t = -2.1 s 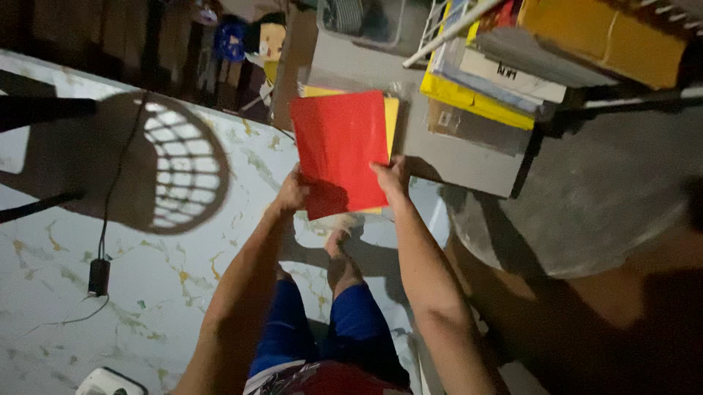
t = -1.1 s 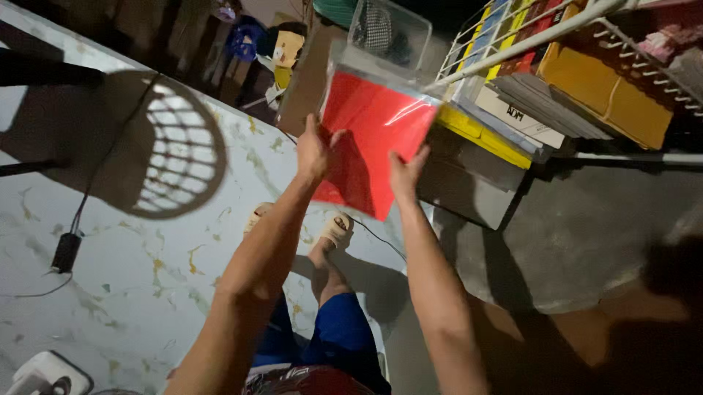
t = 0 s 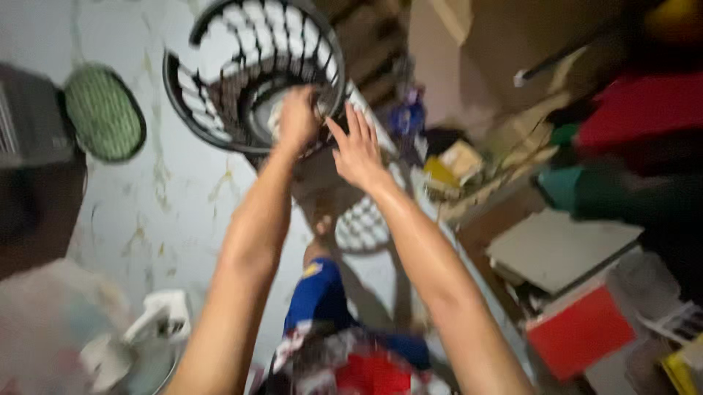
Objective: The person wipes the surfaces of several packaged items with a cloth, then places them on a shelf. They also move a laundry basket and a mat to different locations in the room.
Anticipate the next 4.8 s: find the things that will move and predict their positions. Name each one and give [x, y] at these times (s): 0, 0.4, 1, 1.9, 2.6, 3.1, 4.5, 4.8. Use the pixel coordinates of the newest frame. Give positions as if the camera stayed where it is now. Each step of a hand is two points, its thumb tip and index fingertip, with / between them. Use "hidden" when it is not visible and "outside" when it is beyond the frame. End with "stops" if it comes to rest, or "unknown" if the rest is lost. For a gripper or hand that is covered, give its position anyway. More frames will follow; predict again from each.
red paper pack with blue and black printed back: [580, 330] [580, 330] [580, 330] [567, 311] [546, 309] [634, 328] [677, 252] outside
white cloth: [281, 115] [297, 117] [400, 88] [580, 304] [555, 302] outside [687, 227] outside
left hand: [313, 107]/[313, 93] [301, 143]/[307, 136] [441, 119]/[443, 96] [578, 329]/[593, 310] [546, 307]/[548, 291] outside [669, 264]/[690, 243] outside
right hand: [336, 150]/[329, 115] [321, 147]/[313, 113] [403, 156]/[437, 126] [554, 328]/[571, 329] [565, 314]/[578, 306] [649, 363]/[693, 345] [661, 301]/[659, 288] outside

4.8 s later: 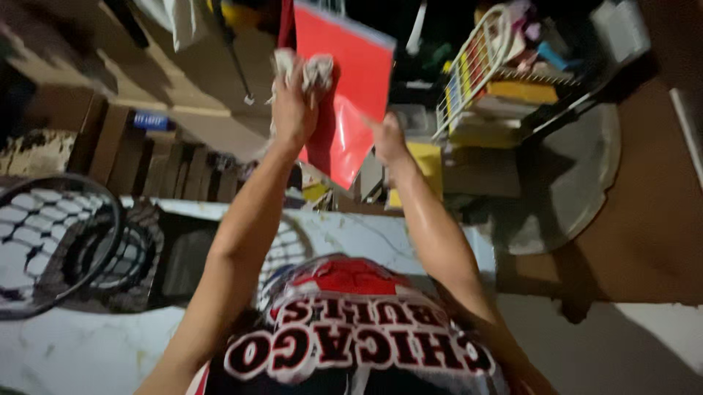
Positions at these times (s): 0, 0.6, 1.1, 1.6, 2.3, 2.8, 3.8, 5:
red paper pack with blue and black printed back: [343, 95] [298, 61] [238, 95] [286, 121] [363, 117] [292, 56] [287, 124] [248, 22]
white cloth: [303, 75] [303, 130] [243, 63] [240, 33] [272, 103] [265, 102] [265, 45] [292, 93]
left hand: [318, 91]/[300, 58] [275, 150]/[286, 120] [245, 83]/[235, 53] [248, 35]/[228, 8] [276, 98]/[293, 85] [295, 135]/[300, 102] [286, 62]/[270, 22] [306, 127]/[316, 90]
right hand: [361, 120]/[357, 105] [330, 94]/[333, 72] [289, 120]/[283, 115] [327, 132]/[325, 110] [391, 123]/[387, 96] [309, 72]/[298, 70] [338, 105]/[333, 88] [325, 69]/[324, 41]

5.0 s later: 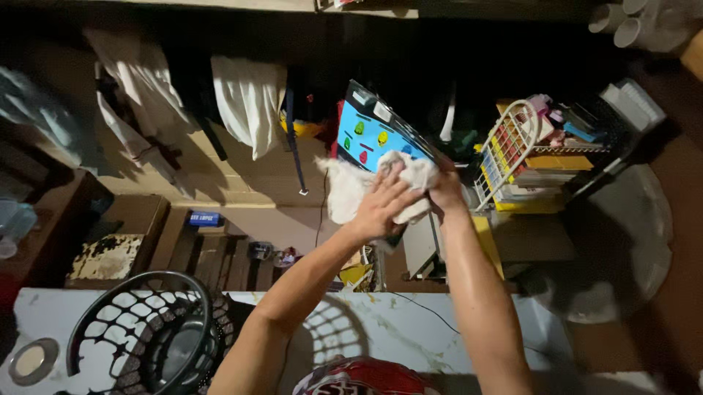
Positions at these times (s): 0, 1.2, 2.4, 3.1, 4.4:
red paper pack with blue and black printed back: [379, 140] [507, 157] [430, 165] [593, 184] [564, 156]
white cloth: [384, 184] [406, 151] [344, 177] [516, 244] [475, 217]
left hand: [395, 210]/[407, 181] [435, 166]/[427, 137] [349, 183]/[351, 171] [515, 219]/[516, 222] [475, 206]/[474, 205]
right hand: [416, 164]/[414, 144] [472, 189]/[471, 160] [447, 207]/[449, 181] [580, 226]/[579, 215] [546, 178]/[536, 178]

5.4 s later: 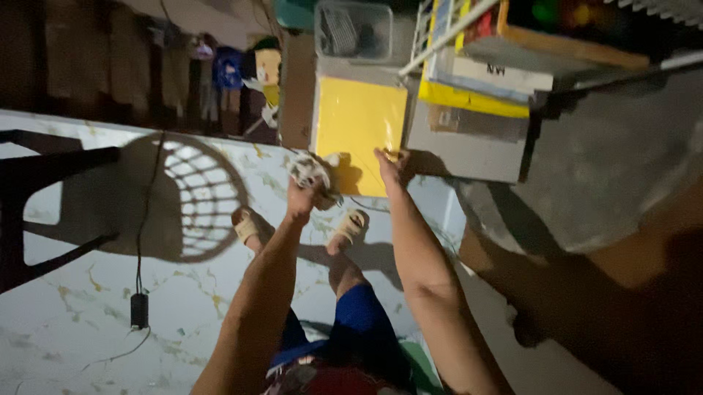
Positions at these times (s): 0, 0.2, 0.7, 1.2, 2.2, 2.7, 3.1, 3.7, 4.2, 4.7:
yellow paper pack in clear plastic: [359, 136] [354, 139] [294, 156] [116, 162] [25, 102] outside outside outside outside outside
white cloth: [311, 173] [308, 175] [206, 190] outside outside outside outside outside outside outside
left hand: [319, 180]/[309, 168] [311, 181]/[315, 177] [213, 204]/[216, 193] outside outside outside outside outside outside outside
right hand: [376, 151]/[394, 153] [371, 157]/[381, 157] [323, 160]/[320, 154] [147, 188]/[135, 135] [55, 173]/[37, 132] outside outside outside outside outside

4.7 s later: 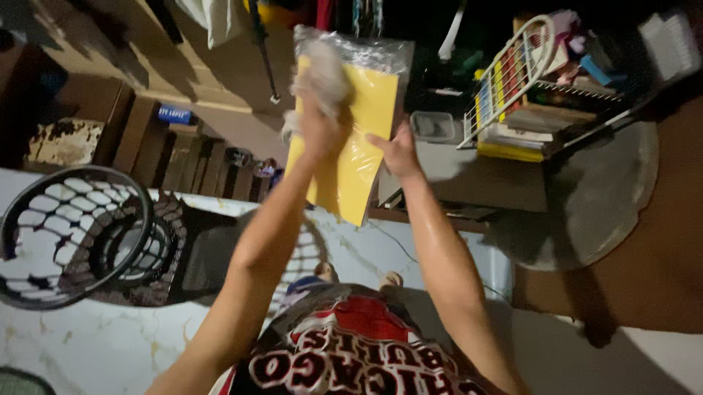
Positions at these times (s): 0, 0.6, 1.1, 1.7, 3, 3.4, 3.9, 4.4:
yellow paper pack in clear plastic: [348, 137] [346, 125] [351, 106] [368, 77] [374, 96] [382, 111] [380, 91] [388, 79]
white cloth: [321, 77] [289, 99] [279, 102] [348, 130] [331, 73] [318, 83] [328, 72] [368, 36]
left hand: [347, 112]/[335, 82] [313, 118]/[307, 98] [298, 117]/[295, 104] [369, 125]/[370, 106] [349, 93]/[354, 80] [329, 95]/[331, 79] [341, 83]/[345, 75] [366, 38]/[375, 24]
right hand: [370, 134]/[375, 105] [370, 130]/[379, 100] [383, 105]/[382, 84] [373, 81]/[368, 76] [395, 89]/[388, 69] [431, 70]/[419, 57] [399, 117]/[410, 69] [403, 100]/[420, 48]

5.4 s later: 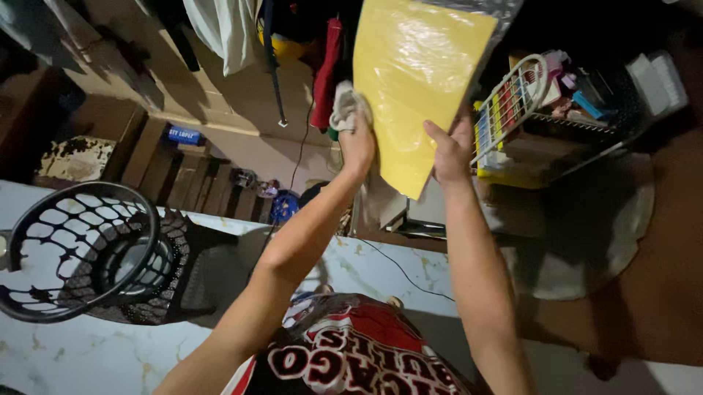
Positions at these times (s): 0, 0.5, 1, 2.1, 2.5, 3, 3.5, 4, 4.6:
yellow paper pack in clear plastic: [420, 86] [399, 121] [432, 98] [494, 182] [519, 193] [558, 179] [556, 162] [551, 154] [559, 152]
white cloth: [349, 108] [394, 38] [353, 88] [447, 150] [518, 118] [520, 204] [509, 158] [510, 171] [521, 165]
left hand: [377, 121]/[376, 110] [405, 62]/[413, 46] [365, 96]/[369, 84] [441, 160]/[454, 137] [511, 133]/[514, 112] [539, 208]/[533, 200] [528, 164]/[527, 157] [522, 175]/[519, 166] [533, 172]/[529, 163]
right hand: [422, 124]/[440, 87] [414, 139]/[421, 103] [455, 131]/[462, 97] [535, 215]/[534, 203] [552, 209]/[552, 203] [580, 217]/[569, 211] [558, 195]/[558, 190] [557, 179]/[549, 175] [563, 184]/[551, 178]

